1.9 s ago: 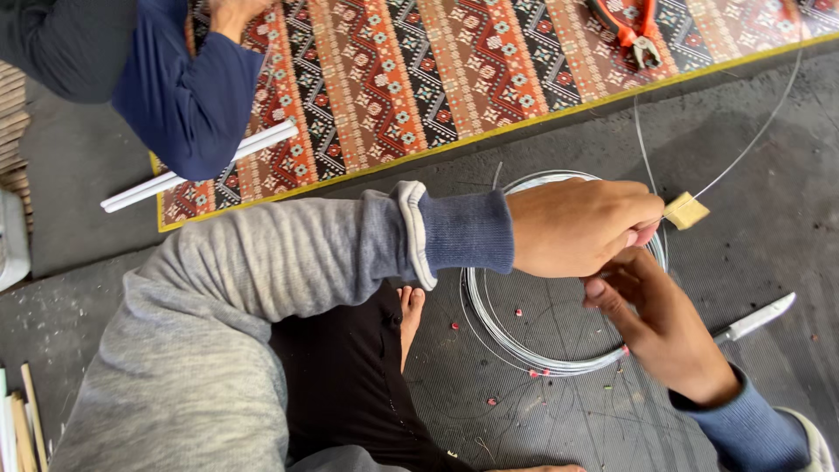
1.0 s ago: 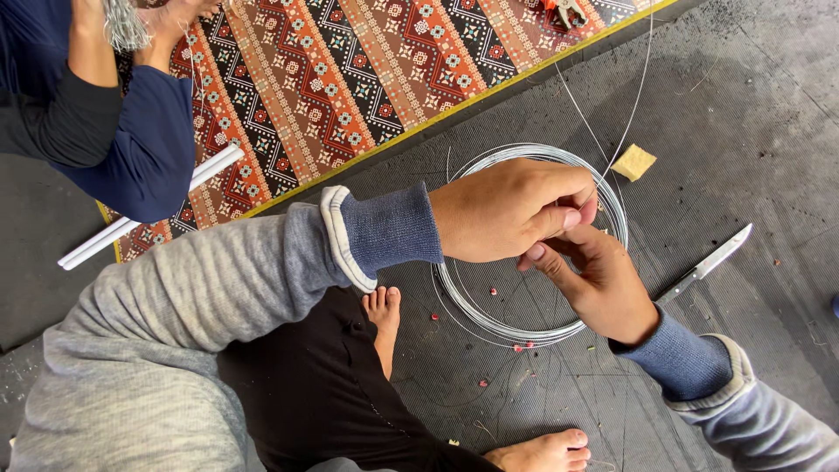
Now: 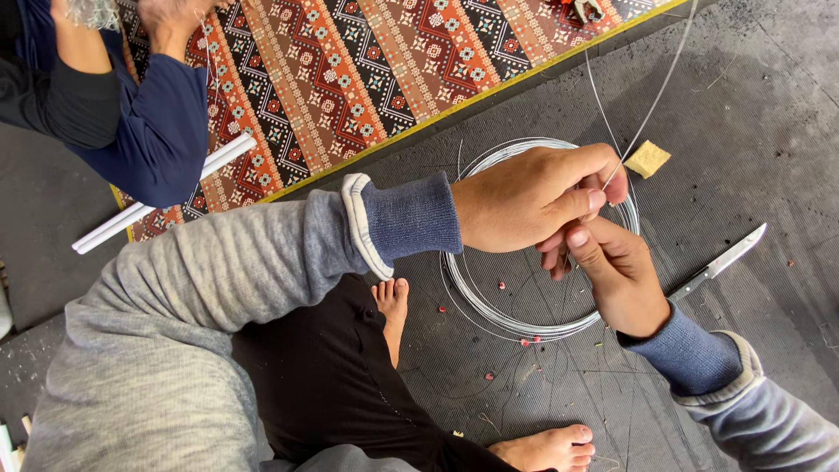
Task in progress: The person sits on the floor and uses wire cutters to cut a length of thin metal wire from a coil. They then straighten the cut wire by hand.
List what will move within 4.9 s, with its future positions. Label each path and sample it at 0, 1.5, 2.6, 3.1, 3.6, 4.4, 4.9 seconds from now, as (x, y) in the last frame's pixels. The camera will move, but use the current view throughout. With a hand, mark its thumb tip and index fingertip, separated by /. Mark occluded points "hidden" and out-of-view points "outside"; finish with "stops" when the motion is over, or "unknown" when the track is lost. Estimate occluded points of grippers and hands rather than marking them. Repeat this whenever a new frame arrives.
thin metal wire length: (652, 111) (595, 105) (479, 152) (467, 159) (485, 157) (571, 119) (579, 118)
left hand: (593, 195)/(603, 201) (597, 134)/(617, 149) (571, 88)/(569, 91) (577, 81)/(569, 95) (564, 113)/(573, 106) (597, 160)/(599, 124) (594, 163)/(597, 128)
right hand: (578, 235)/(547, 246) (527, 265)/(524, 250) (500, 320)/(507, 317) (515, 310)/(517, 306) (519, 310)/(520, 305) (517, 319)/(523, 315) (523, 327)/(529, 324)

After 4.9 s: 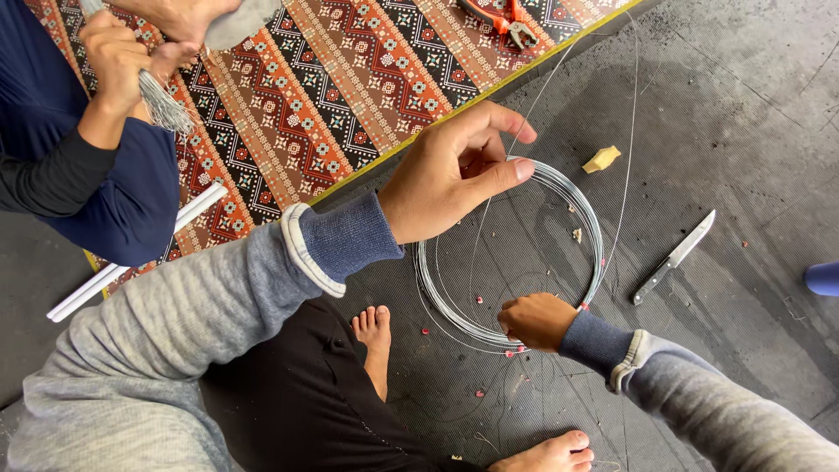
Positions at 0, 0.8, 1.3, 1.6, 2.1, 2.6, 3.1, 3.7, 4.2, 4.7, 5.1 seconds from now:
thin metal wire length: (518, 134) (533, 138) (573, 178) (568, 179) (581, 183) (570, 199) (563, 212) (462, 141) (513, 125) (505, 248) (504, 244)
left hand: (528, 173)/(526, 142) (536, 175)/(536, 155) (546, 220)/(539, 217) (547, 219)/(526, 228) (556, 209)/(536, 228) (573, 186)/(554, 179) (532, 212)/(518, 196) (509, 247)/(503, 219) (493, 268)/(487, 243) (493, 252)/(479, 254) (476, 252)/(472, 247)
right hand: (507, 334)/(513, 330) (516, 335)/(517, 331) (533, 341)/(537, 334) (533, 338)/(542, 335) (544, 338)/(553, 332) (547, 321)/(557, 316) (552, 323)/(562, 317) (517, 327)/(506, 326) (515, 263)/(520, 253) (523, 257)/(528, 248) (530, 250)/(531, 242)

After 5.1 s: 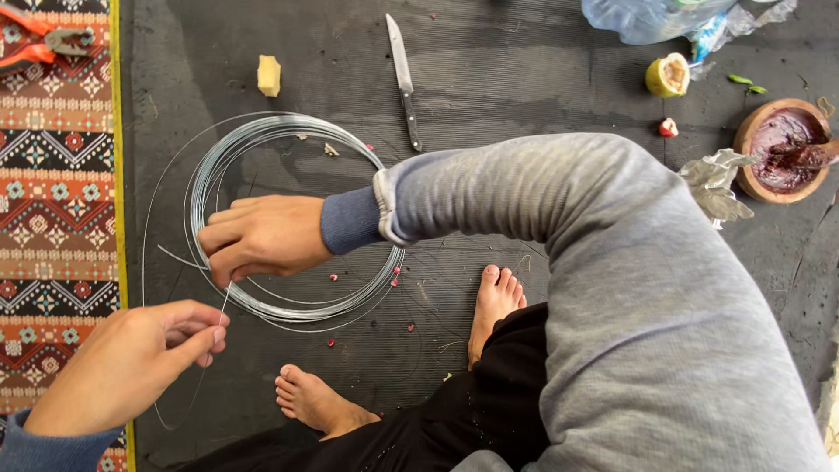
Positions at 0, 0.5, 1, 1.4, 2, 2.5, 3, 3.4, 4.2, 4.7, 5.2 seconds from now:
thin metal wire length: (225, 302) (231, 318) (231, 330) (236, 331) (236, 336) (242, 338) (242, 340) (246, 337) (249, 338) (250, 339) (115, 264)
left hand: (219, 330)/(222, 323) (226, 352)/(225, 334) (217, 356)/(221, 343) (221, 358)/(224, 341) (220, 358)/(226, 342) (214, 360)/(228, 356) (217, 361)/(227, 357) (218, 359)/(229, 357) (226, 353)/(231, 355) (227, 354)/(231, 357) (238, 335)/(234, 319)
right hand: (239, 287)/(230, 282) (254, 294)/(233, 302) (271, 301)/(239, 316) (272, 304)/(246, 314) (271, 313)/(250, 317) (273, 322)/(254, 323) (278, 323)/(258, 323) (279, 323)/(260, 323) (280, 328)/(265, 323) (276, 329)/(263, 324) (312, 277)/(311, 271)

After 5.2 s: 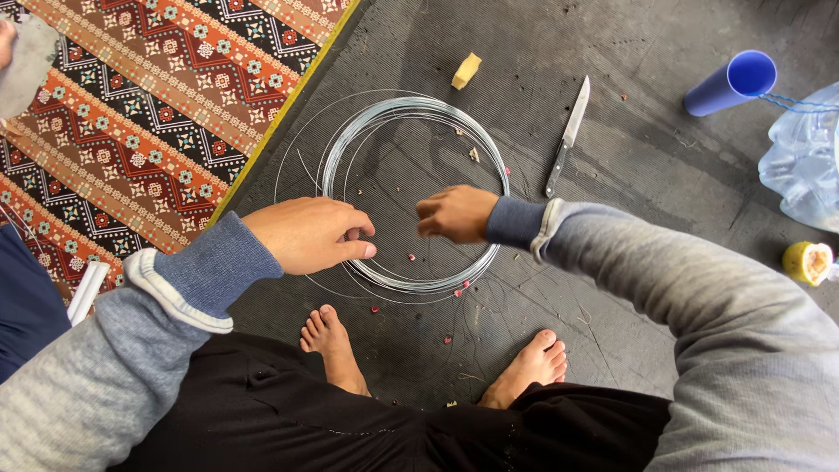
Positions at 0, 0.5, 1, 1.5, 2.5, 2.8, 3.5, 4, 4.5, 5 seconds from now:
thin metal wire length: (295, 138) (356, 93) (360, 99) (353, 103) (344, 108) (347, 112) (343, 119) (339, 111) (439, 140) (432, 139)
left hand: (369, 253)/(365, 237) (374, 249)/(370, 222) (370, 247)/(369, 223) (370, 249)/(368, 225) (375, 248)/(369, 223) (377, 249)/(372, 223) (373, 249)/(373, 225) (380, 250)/(374, 224) (400, 228)/(387, 226) (364, 163)/(366, 165)
right hand: (425, 241)/(425, 235) (493, 209)/(492, 210) (505, 205)/(507, 196) (506, 203)/(507, 198) (510, 203)/(507, 194) (512, 206)/(510, 196) (523, 205)/(520, 202) (502, 216)/(505, 210) (488, 88)/(492, 90) (480, 117)/(475, 113)

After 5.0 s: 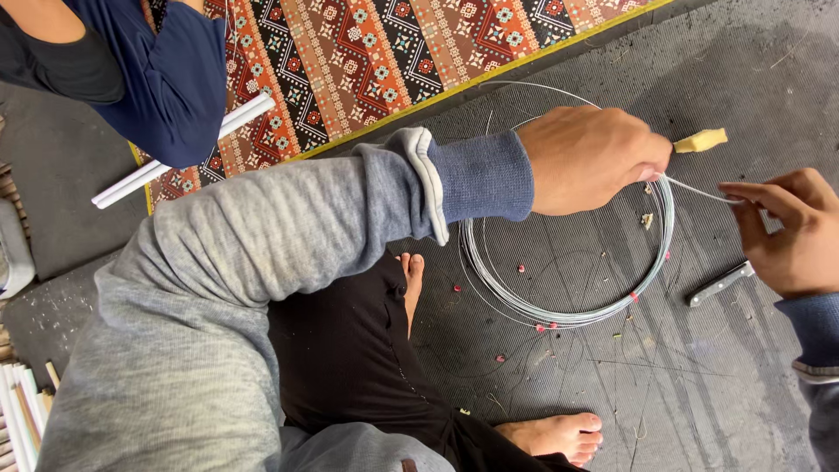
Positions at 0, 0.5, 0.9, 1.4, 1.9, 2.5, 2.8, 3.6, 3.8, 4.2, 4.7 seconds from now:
thin metal wire length: (695, 191) (699, 194) (751, 134) (654, 64) (550, 92) (559, 93) (557, 85) (551, 68) (594, 78) (633, 67) (697, 45)
thin metal wire with bent loop: (229, 20) (229, 20) (229, 20) (246, 45) (252, 55) (323, 60) (342, 88) (333, 74) (385, 81) (438, 24) (474, 16)
left hand: (651, 175)/(642, 175) (620, 207)/(618, 205) (590, 204)/(574, 187) (300, 57)/(293, 58) (274, 70)/(274, 70) (350, 70)/(341, 63) (366, 95)/(355, 91) (359, 121)/(358, 104) (397, 157)/(398, 139) (456, 55)/(462, 25) (498, 33)/(495, 34)
right hand: (734, 200)/(733, 192) (729, 181)/(728, 168) (701, 188)/(715, 184) (651, 157)/(654, 146) (568, 163)/(562, 149) (570, 164)/(565, 148) (557, 174)/(550, 157) (572, 164)/(566, 148) (594, 148)/(589, 132) (630, 147)/(626, 125) (700, 104)/(705, 69)

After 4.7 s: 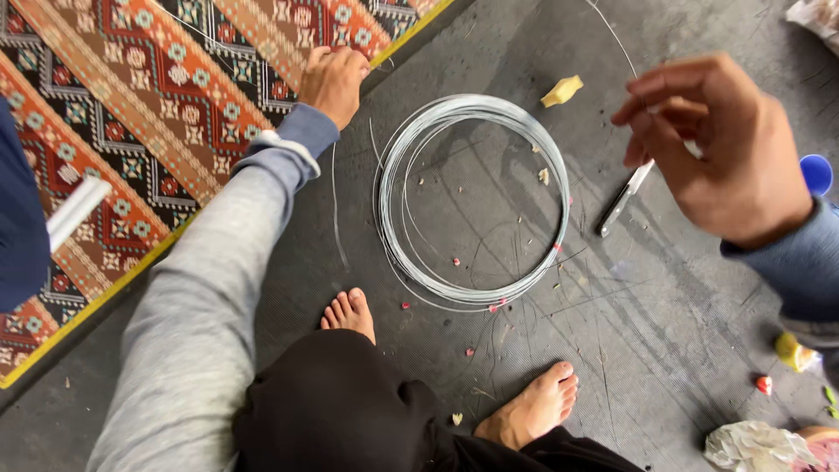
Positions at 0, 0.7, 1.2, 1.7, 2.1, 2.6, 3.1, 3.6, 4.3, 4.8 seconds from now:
thin metal wire length: (629, 66) (751, 223) (764, 161) (752, 83) (784, 54) (803, 66) (793, 61) (794, 45) (569, 96) (533, 136)
thin metal wire with bent loop: (347, 72) hidden hidden outside outside outside outside outside outside hidden
left hand: (367, 67)/(364, 68) (710, 149)/(741, 146) (697, 194)/(723, 178) (528, 31)/(570, 10) outside (468, 8)/outside outside outside outside outside
right hand: (655, 124)/(648, 90) outside/(780, 109) (726, 207)/(723, 177) (730, 121)/(713, 102) (760, 97)/(751, 79) (773, 91)/(764, 77) (771, 100)/(759, 83) (759, 88)/(743, 78) (538, 170)/(524, 138) (543, 166)/(551, 129)

